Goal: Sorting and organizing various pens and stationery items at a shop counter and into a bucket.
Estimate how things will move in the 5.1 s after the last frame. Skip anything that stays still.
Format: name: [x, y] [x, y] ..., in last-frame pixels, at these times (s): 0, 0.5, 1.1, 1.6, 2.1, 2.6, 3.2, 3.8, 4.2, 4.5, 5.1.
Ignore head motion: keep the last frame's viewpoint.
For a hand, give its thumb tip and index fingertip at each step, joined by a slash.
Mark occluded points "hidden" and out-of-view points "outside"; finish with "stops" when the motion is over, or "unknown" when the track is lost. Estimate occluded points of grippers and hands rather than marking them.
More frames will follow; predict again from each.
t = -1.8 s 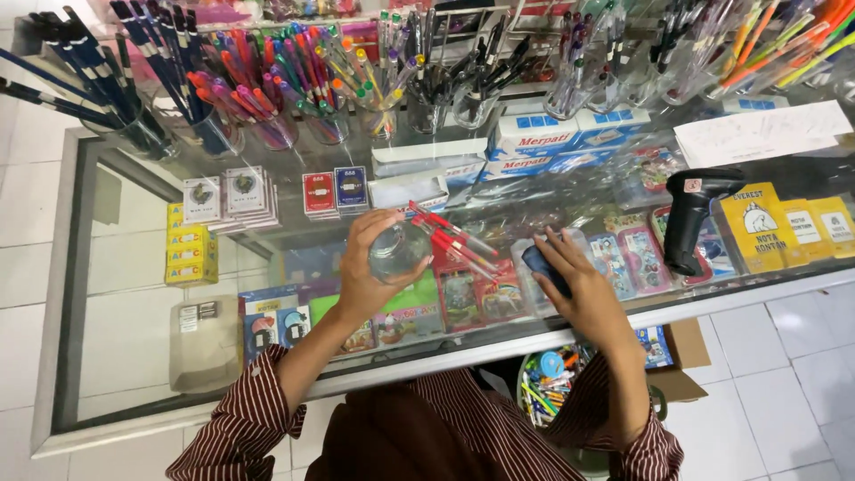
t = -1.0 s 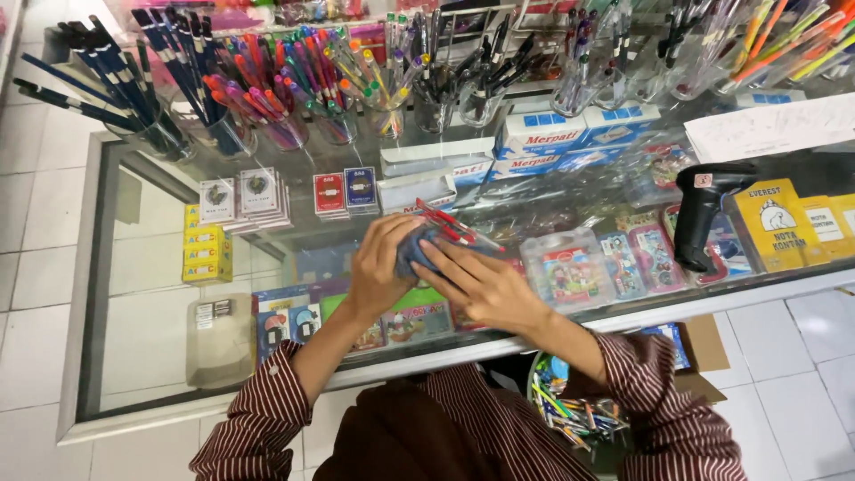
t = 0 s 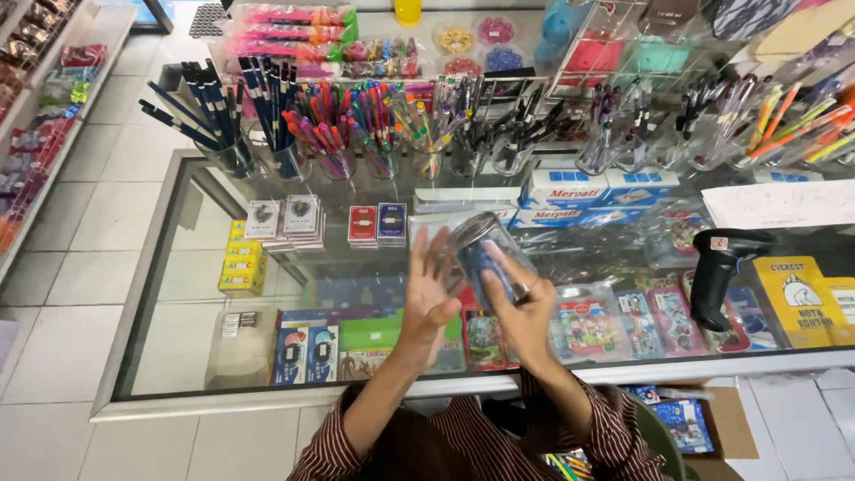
clear drinking glass: [486, 254] [470, 284] [424, 279] [468, 310] [510, 339] [511, 344] [464, 276] [515, 301] [516, 303] [499, 297] [467, 298]
blue cleaning cloth: [486, 271] [477, 296] [543, 319] [523, 300] [626, 331] [560, 351] [553, 311] [514, 309] [507, 316] [501, 293] [610, 290]
left hand: [477, 308]/[435, 222] [503, 310]/[492, 259] [483, 308]/[450, 243] [516, 323]/[506, 274] [529, 374]/[524, 304] [536, 392]/[537, 307] [431, 250]/[479, 251] [530, 307]/[492, 264] [534, 316]/[494, 264] [510, 291]/[503, 270] [447, 271]/[477, 286]
right hand: [487, 269]/[489, 240] [489, 289]/[473, 265] [571, 318]/[547, 296] [524, 337]/[521, 311] [700, 332]/[647, 349] [579, 391]/[546, 373] [566, 316]/[574, 287] [509, 316]/[516, 281] [509, 343]/[509, 309] [512, 336]/[498, 303] [605, 296]/[610, 272]

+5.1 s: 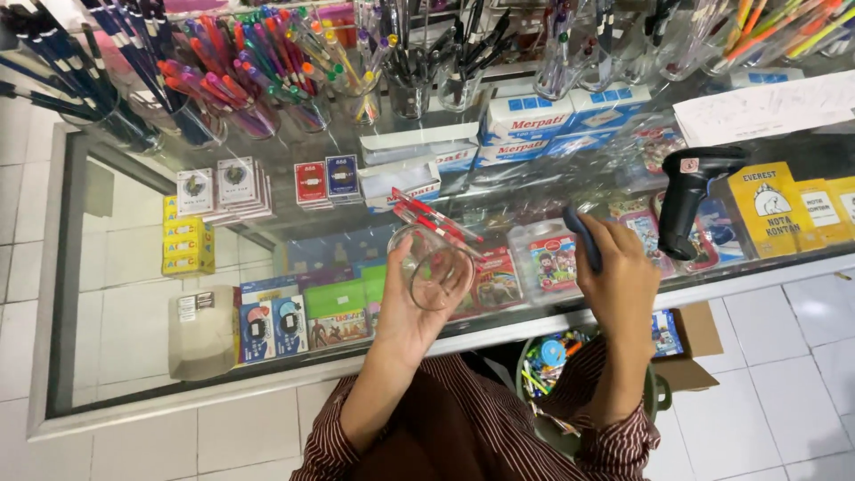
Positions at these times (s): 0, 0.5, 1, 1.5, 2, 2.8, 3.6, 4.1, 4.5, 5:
clear drinking glass: [432, 266] [429, 264] [382, 263] [413, 279] [413, 281] [431, 282] [427, 281] [435, 269] [449, 234] [430, 211]
bunch of red gel pens: [434, 223] [434, 223] [420, 229] [426, 227] [460, 199] [423, 243] [420, 249] [429, 238] [451, 203] [435, 186]
left hand: [405, 240]/[441, 250] [418, 278]/[413, 235] [418, 280]/[357, 231] [435, 296]/[385, 243] [435, 296]/[388, 245] [442, 304]/[400, 249] [440, 302]/[396, 249] [439, 296]/[393, 238] [437, 287]/[399, 233] [425, 275]/[392, 231]
right hand: [578, 246]/[583, 218] [456, 251]/[430, 218] [434, 217]/[442, 201] [436, 254]/[447, 228] [459, 213]/[463, 208] [418, 258]/[418, 239] [452, 221]/[435, 196] [418, 305]/[424, 237] [422, 265]/[446, 212] [411, 251]/[445, 197]

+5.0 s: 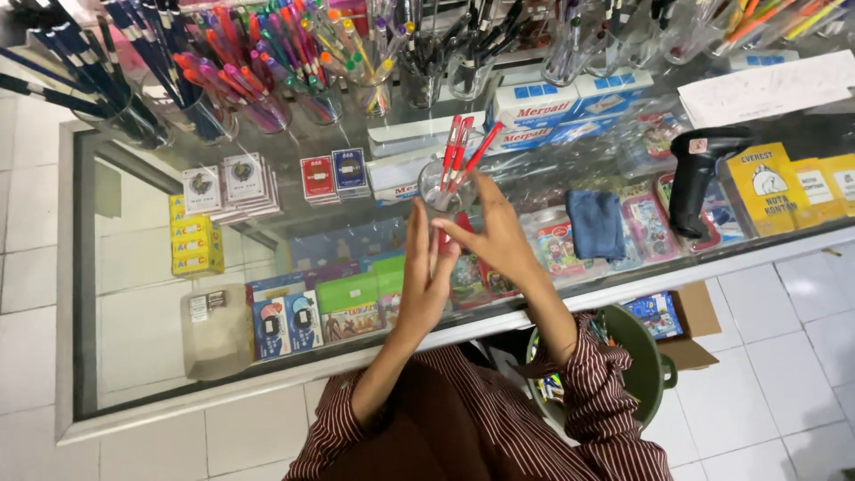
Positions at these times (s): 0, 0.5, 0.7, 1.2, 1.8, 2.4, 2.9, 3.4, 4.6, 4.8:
small bunch of red gel pens: hidden hidden hidden hidden hidden hidden hidden [677, 420] [653, 364] [650, 353]
pile of assorted pens: [581, 363] [581, 363] [581, 363] [581, 363] [581, 363] [623, 379] [642, 382] [663, 378] [687, 388] [685, 385]
left hand: [453, 247]/[418, 204] [527, 323]/[535, 316] [573, 329]/[585, 326] [759, 427]/[761, 427] [618, 402]/[617, 398] [628, 379]/[617, 363] [615, 378]/[608, 373] [647, 392]/[641, 375] [661, 377]/[654, 377] [655, 364]/[649, 369]
right hand: [439, 222]/[472, 167] [536, 337]/[545, 317] [527, 423]/[537, 376] outside/[521, 472] [671, 459]/[650, 441] [634, 387]/[651, 385] [632, 398]/[644, 391] [698, 415]/[688, 417] [661, 392]/[663, 388] [674, 398]/[682, 397]

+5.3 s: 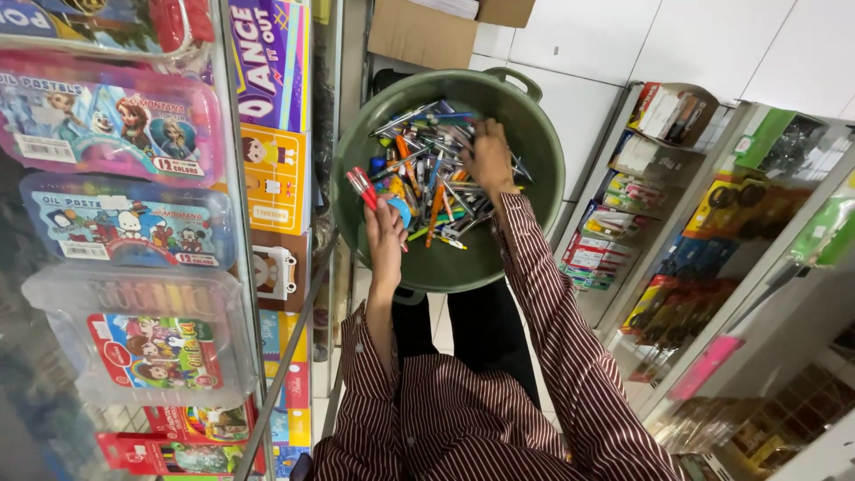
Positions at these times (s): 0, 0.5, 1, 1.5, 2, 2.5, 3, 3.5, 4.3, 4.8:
small bunch of red gel pens: [367, 194] [359, 187] [359, 188] [357, 185] [359, 185] [358, 193] [358, 187] [352, 195] stops
small jar with blue lid: [395, 210] [395, 210] [395, 210] [395, 210] [395, 210] [395, 210] [395, 210] [395, 210] [393, 154] [390, 178]
pile of assorted pens: [438, 174] [435, 159] [429, 156] [430, 150] [433, 148] [427, 147] [427, 135] [432, 144] [458, 134] [458, 134]
left hand: [381, 201]/[395, 196] [370, 192]/[383, 187] [371, 197]/[385, 192] [367, 192]/[377, 181] [370, 194]/[381, 185] [368, 202]/[377, 193] [369, 197]/[380, 187] [363, 204]/[375, 199] stops
right hand: [468, 151]/[478, 123] [425, 186]/[428, 151] [439, 156]/[450, 122] [487, 139]/[485, 125] [458, 196]/[472, 190] [442, 182]/[475, 173] [429, 188]/[439, 160] [470, 178]/[514, 155] [386, 176]/[397, 124] [406, 181]/[410, 151]

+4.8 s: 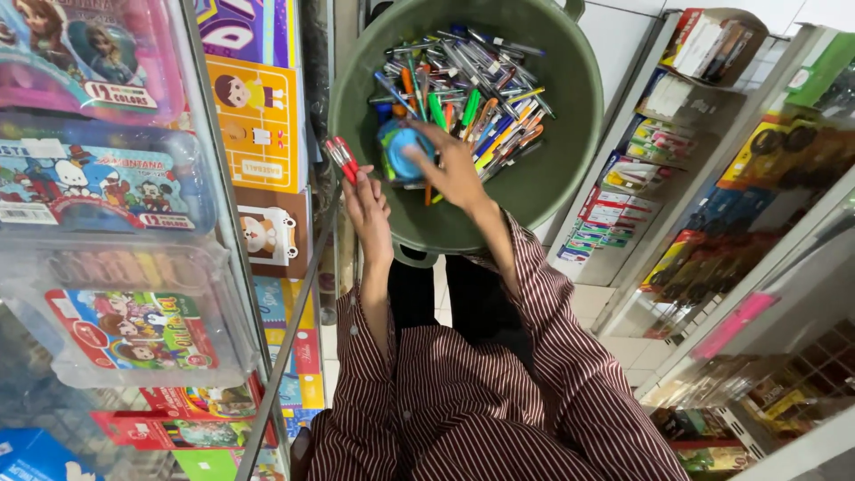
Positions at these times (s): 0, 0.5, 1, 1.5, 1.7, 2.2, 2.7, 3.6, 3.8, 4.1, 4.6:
small bunch of red gel pens: [346, 163] [355, 162] [368, 166] [371, 161] [376, 160] [382, 155] [373, 153] [392, 161] [393, 166] [399, 166] [392, 166]
small jar with blue lid: [405, 152] [385, 142] stops
pile of assorted pens: [468, 102] [469, 102] [468, 97] [469, 94] [465, 92] [473, 91] [464, 96] [461, 110] [464, 109] [472, 111] [458, 119]
left hand: [361, 174]/[371, 168] [369, 176]/[380, 170] [379, 180]/[391, 174] [383, 173]/[395, 169] [387, 173]/[398, 169] [392, 170]/[403, 166] [384, 167]/[396, 163] [403, 172]/[410, 177] [402, 177]/[413, 175] [410, 177]/[417, 169] [403, 179]/[412, 169]
right hand: [409, 151]/[415, 117] [454, 173]/[452, 154] [455, 161]/[461, 150] [441, 158]/[452, 142] [439, 149]/[450, 134] [468, 141]/[488, 126] [466, 147]/[489, 130] [459, 115]/[473, 81] [451, 161]/[460, 119] [429, 182]/[459, 134] [462, 123]/[475, 71]

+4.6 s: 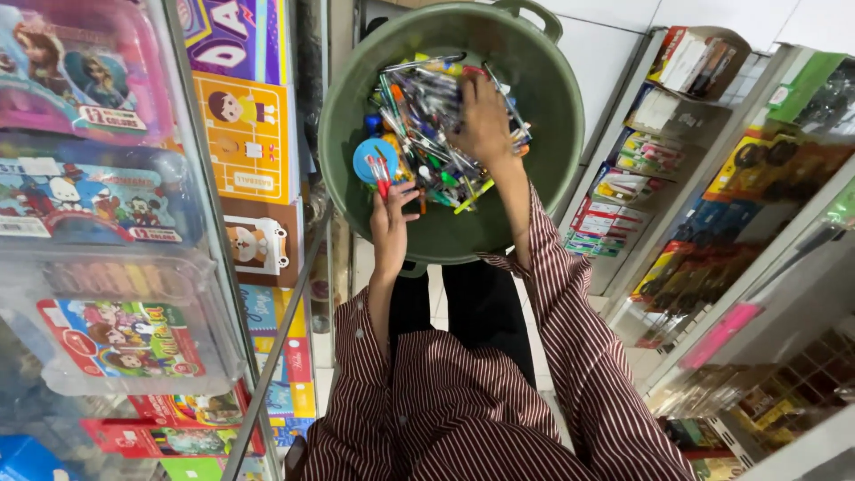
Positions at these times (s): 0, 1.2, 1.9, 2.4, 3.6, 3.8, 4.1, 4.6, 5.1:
small bunch of red gel pens: [381, 179] [369, 206] [357, 455] outside outside outside outside outside hidden
pile of assorted pens: [444, 131] [427, 131] [335, 187] [335, 187] [335, 187] [335, 187] hidden hidden hidden
left hand: [392, 191]/[401, 181] [371, 219]/[385, 213] [362, 477]/[387, 438] outside outside outside outside outside outside
right hand: [449, 135]/[460, 83] [421, 218]/[427, 169] [350, 437]/[320, 400] outside unknown

